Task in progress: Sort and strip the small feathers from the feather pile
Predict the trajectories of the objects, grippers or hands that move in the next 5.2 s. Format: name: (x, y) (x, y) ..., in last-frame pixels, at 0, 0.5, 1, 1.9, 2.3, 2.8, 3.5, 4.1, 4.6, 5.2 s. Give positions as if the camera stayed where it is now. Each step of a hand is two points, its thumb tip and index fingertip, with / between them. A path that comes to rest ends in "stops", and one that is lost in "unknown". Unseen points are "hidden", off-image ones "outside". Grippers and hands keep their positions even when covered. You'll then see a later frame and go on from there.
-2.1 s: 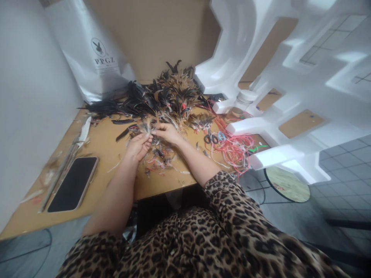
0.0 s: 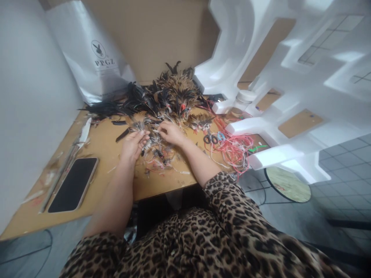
small brown feather bunch: (139, 125) (143, 127) (123, 125) (147, 126) (150, 124) (150, 124) (139, 124) (127, 123) stops
left hand: (145, 133)/(145, 132) (149, 134)/(149, 134) (132, 128)/(133, 128) (151, 134)/(152, 134) (154, 136)/(153, 137) (154, 136)/(154, 137) (145, 131)/(145, 133) (136, 129)/(137, 130) stops
right hand: (161, 132)/(158, 132) (158, 134)/(156, 134) (153, 130)/(152, 130) (154, 132)/(155, 133) (154, 132)/(155, 133) (152, 133)/(154, 133) (173, 123)/(173, 124) (176, 126)/(175, 128) (171, 128)/(170, 125) (173, 130)/(172, 131)

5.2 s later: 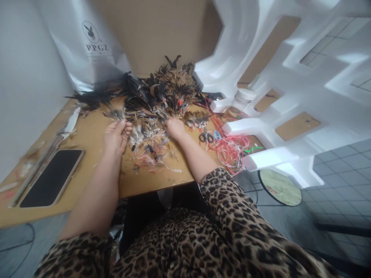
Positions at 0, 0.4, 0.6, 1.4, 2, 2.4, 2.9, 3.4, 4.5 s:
small brown feather bunch: (117, 113) (118, 114) (119, 113) (140, 121) (138, 118) (139, 119) (137, 119) (139, 119) (123, 114)
left hand: (125, 122)/(126, 122) (127, 122)/(128, 122) (129, 124)/(130, 122) (145, 130)/(146, 127) (143, 128)/(143, 129) (145, 129)/(145, 129) (144, 129)/(144, 130) (144, 128)/(144, 129) (131, 122)/(132, 124)
right hand: (167, 126)/(166, 127) (164, 122)/(164, 124) (162, 121)/(161, 122) (146, 126)/(146, 124) (145, 126)/(146, 126) (145, 126)/(146, 126) (145, 126)/(146, 125) (144, 126)/(147, 126) (153, 133)/(153, 134)

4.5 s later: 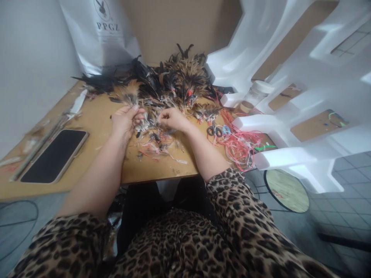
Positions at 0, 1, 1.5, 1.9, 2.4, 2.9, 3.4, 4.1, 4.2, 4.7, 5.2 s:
small brown feather bunch: (130, 97) (131, 100) (143, 107) (139, 101) (142, 103) (145, 103) (141, 103) (144, 103) (145, 102) (144, 101) (137, 103)
left hand: (137, 107)/(139, 109) (141, 109)/(142, 110) (149, 116)/(151, 115) (145, 111)/(144, 110) (148, 113)/(149, 113) (150, 114)/(150, 115) (148, 112)/(149, 114) (151, 115)/(152, 116) (151, 115)/(152, 116) (151, 114)/(152, 116) (144, 110)/(146, 110)
right hand: (159, 121)/(160, 123) (160, 105)/(161, 109) (151, 105)/(153, 109) (151, 104)/(151, 108) (150, 105)/(155, 110) (150, 107)/(153, 111) (148, 110)/(150, 110) (149, 110)/(152, 111) (149, 109)/(152, 110) (148, 110)/(152, 112) (146, 116)/(145, 108)

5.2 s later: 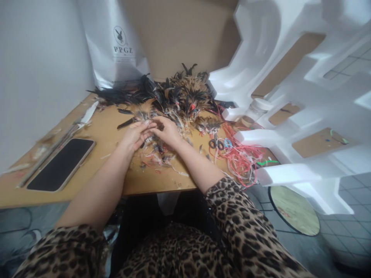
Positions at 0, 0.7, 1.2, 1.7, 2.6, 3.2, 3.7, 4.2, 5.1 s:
small brown feather bunch: (144, 116) (148, 114) (148, 115) (153, 115) (142, 113) (130, 106) (144, 118) (148, 120) (149, 121)
left hand: (150, 123)/(152, 122) (154, 126)/(155, 126) (155, 126)/(155, 128) (157, 129)/(157, 132) (147, 120)/(148, 121) (138, 117)/(138, 118) (151, 125)/(152, 126) (153, 128)/(153, 130) (154, 132)/(153, 136)
right hand: (151, 128)/(151, 120) (152, 129)/(154, 125) (153, 126)/(152, 125) (153, 123)/(155, 128) (148, 152)/(149, 154) (160, 126)/(162, 127) (160, 126)/(160, 128) (161, 126)/(160, 128) (158, 128)/(157, 131)

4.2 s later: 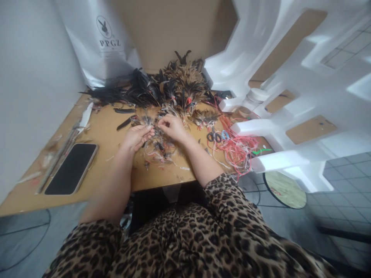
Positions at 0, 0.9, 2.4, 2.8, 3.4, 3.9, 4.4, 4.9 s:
small brown feather bunch: (146, 120) (148, 122) (154, 124) (153, 118) (157, 118) (157, 120) (159, 116) (156, 118)
left hand: (152, 127)/(153, 129) (154, 131)/(153, 135) (163, 139)/(163, 139) (155, 126)/(156, 127) (160, 129)/(160, 128) (154, 127)/(154, 127) (151, 123)/(150, 123) (158, 130)/(155, 126)
right hand: (160, 125)/(159, 126) (157, 128)/(157, 130) (161, 129)/(161, 130) (157, 124)/(157, 124) (157, 120)/(161, 123) (157, 124)/(162, 126) (161, 118)/(165, 123) (157, 124)/(160, 127)

